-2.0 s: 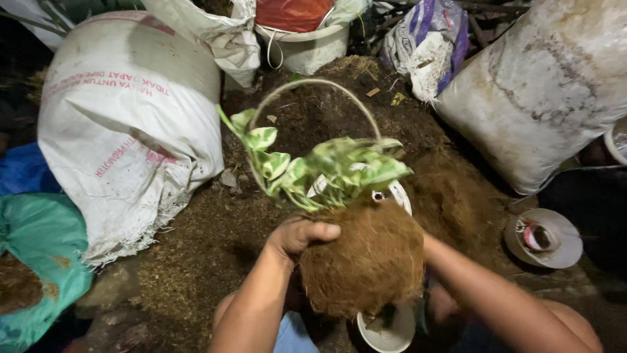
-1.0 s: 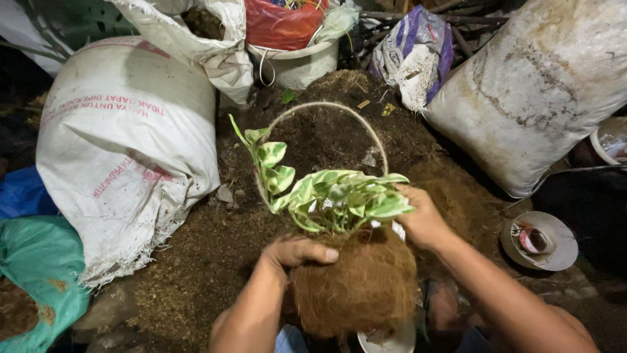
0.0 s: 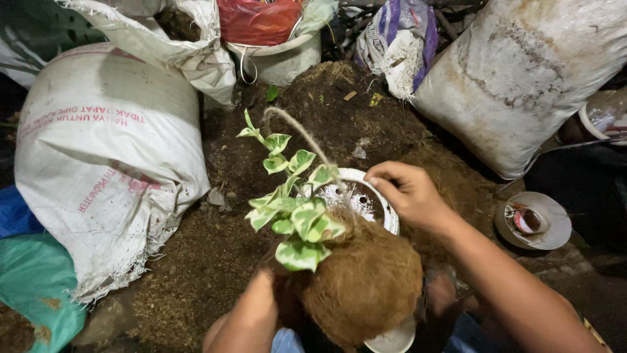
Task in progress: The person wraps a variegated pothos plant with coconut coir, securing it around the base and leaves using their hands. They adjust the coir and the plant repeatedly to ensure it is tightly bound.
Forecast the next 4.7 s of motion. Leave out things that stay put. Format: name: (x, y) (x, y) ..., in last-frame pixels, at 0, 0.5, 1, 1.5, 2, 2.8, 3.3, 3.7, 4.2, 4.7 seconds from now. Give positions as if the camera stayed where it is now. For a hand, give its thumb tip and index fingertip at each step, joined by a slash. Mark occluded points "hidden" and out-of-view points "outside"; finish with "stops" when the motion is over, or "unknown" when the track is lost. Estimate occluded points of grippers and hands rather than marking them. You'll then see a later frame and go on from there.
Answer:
pothos plant in coconut coir ball with hoop: (355, 267) (326, 218) (353, 253) (331, 207) (352, 232) (353, 247) (333, 215) (348, 237) (331, 221) (330, 222)
left hand: (308, 224)/(327, 216) (290, 202)/(292, 181) (316, 229)/(326, 210) (313, 213)/(311, 192) (329, 232)/(333, 206) (316, 227)/(324, 206) (290, 200)/(301, 180) (298, 211)/(314, 195) (268, 202)/(290, 188) (263, 195)/(292, 185)
right hand: (374, 182)/(368, 181) (346, 283)/(342, 280) (384, 199)/(377, 191) (349, 291)/(345, 286) (368, 199)/(364, 201) (375, 189)/(370, 190) (379, 272)/(364, 253) (363, 207)/(354, 207) (386, 259)/(371, 237) (343, 265)/(340, 261)

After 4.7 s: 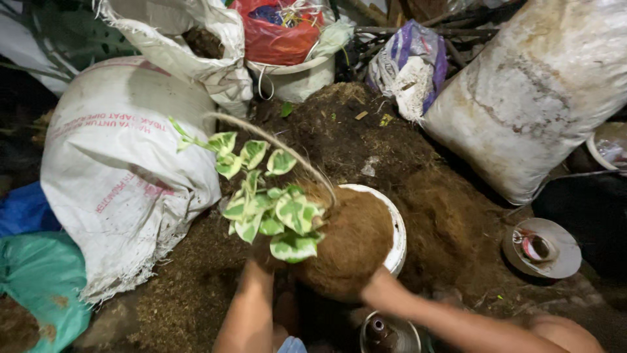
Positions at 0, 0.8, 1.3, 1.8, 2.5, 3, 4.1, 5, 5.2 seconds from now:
pothos plant in coconut coir ball with hoop: (338, 235) (306, 213) (279, 184) (279, 193) (279, 197) (337, 226) hidden hidden hidden
left hand: (274, 205)/(302, 197) (257, 196)/(291, 177) (234, 196)/(270, 166) (244, 200)/(280, 174) (237, 181)/(274, 167) (307, 207)/(334, 201) unknown
right hand: (349, 280)/(346, 277) (404, 214)/(397, 211) (364, 268)/(351, 256) (379, 234)/(377, 230) (371, 322)/(361, 304) (414, 252)/(398, 238) (393, 223)/(388, 220) (386, 311)/(372, 293) (398, 224)/(387, 215)

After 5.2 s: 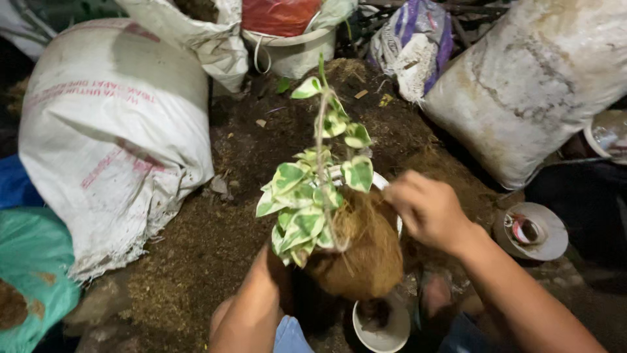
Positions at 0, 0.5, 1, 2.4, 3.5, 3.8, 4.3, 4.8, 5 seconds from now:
right hand: (400, 204)/(389, 194) (352, 270)/(339, 252) (391, 197)/(384, 187) (361, 181)/(355, 180) (373, 185)/(370, 184) (347, 265)/(345, 256) (382, 189)/(378, 187) (342, 307)/(337, 296) (387, 265)/(374, 245)

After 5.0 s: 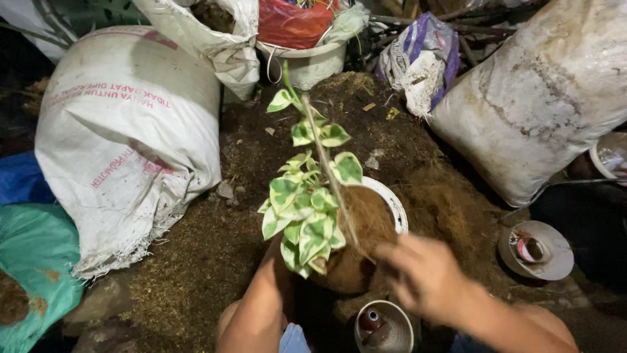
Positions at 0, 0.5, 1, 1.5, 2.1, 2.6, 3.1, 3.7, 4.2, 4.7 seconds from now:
pothos plant in coconut coir ball with hoop: hidden hidden hidden hidden hidden hidden (356, 235) (378, 219) (390, 226) (388, 231)
right hand: (393, 274)/(381, 252) (361, 212)/(355, 212) (384, 301)/(373, 287) (355, 222)/(351, 219) (397, 295)/(379, 274) (349, 223)/(345, 226) (399, 205)/(364, 208) (420, 186)/(389, 184) (442, 192)/(400, 192) (421, 181)/(389, 182)

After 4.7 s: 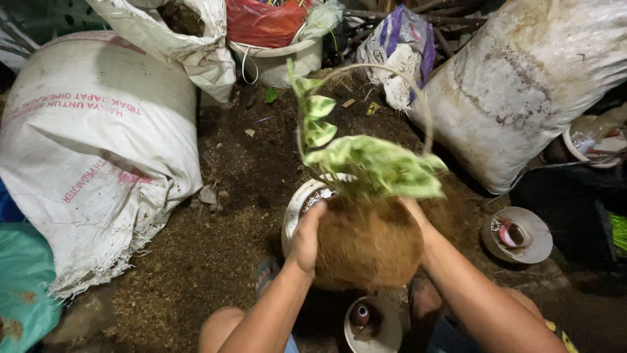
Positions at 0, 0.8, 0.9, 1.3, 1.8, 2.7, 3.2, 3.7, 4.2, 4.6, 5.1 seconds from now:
pothos plant in coconut coir ball with hoop: (368, 226) (368, 228) (367, 225) (366, 202) (364, 197) (366, 222) (364, 218) (370, 206) (363, 221) (361, 226) (349, 217)
left hand: (317, 203)/(335, 201) (331, 212)/(343, 210) (324, 204)/(336, 222) (303, 203)/(311, 174) (300, 226)/(309, 171) (337, 218)/(331, 199) (309, 190)/(330, 187) (322, 236)/(319, 175) (356, 241)/(330, 180) (367, 249)/(362, 201) (315, 198)/(334, 195)
right hand: (399, 174)/(369, 177) (408, 193)/(385, 193) (408, 192)/(381, 195) (390, 193)/(372, 192) (426, 184)/(400, 179) (401, 192)/(378, 184) (404, 179)/(361, 184) (411, 203)/(380, 186) (368, 217)/(368, 186) (361, 226)/(355, 200) (417, 203)/(381, 179)

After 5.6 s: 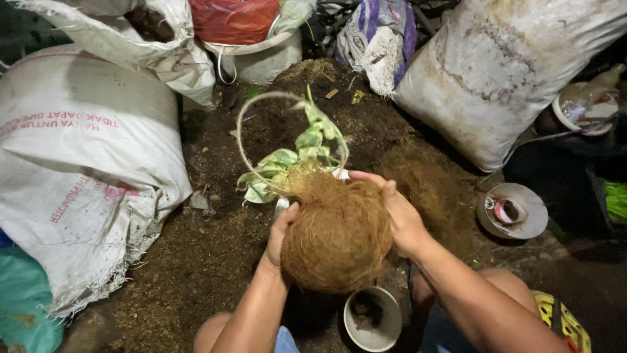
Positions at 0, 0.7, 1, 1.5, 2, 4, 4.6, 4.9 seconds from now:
pothos plant in coconut coir ball with hoop: (333, 224) (335, 218) (345, 215) (332, 212) (333, 211) (329, 245) (351, 205) (344, 200)
left hand: (294, 201)/(327, 198) (292, 194)/(329, 187) (301, 199)/(337, 190) (295, 194)/(325, 185) (309, 200)/(320, 186) (288, 227)/(281, 234) (350, 215)/(309, 175) (347, 230)/(302, 176)
right hand: (390, 176)/(351, 172) (416, 179)/(370, 163) (422, 175)/(380, 166) (372, 258)/(376, 181) (366, 258)/(354, 193) (342, 226)/(330, 207) (359, 193)/(363, 182) (365, 197)/(372, 174)

